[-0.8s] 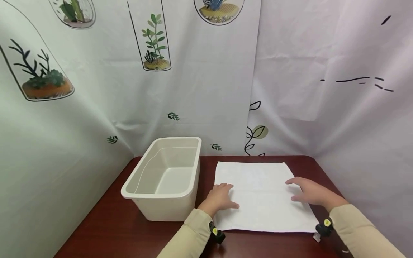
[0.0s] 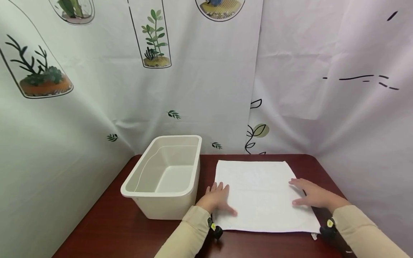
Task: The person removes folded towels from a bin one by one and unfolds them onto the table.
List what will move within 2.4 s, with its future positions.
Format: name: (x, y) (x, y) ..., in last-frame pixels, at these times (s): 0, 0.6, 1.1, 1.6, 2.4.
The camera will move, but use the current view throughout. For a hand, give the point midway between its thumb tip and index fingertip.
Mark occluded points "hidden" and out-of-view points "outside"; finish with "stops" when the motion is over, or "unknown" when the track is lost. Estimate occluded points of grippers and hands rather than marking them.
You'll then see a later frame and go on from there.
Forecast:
left hand: (231, 201) (231, 197) (224, 211) unknown
right hand: (290, 196) (283, 196) (300, 217) (302, 219) (275, 194)

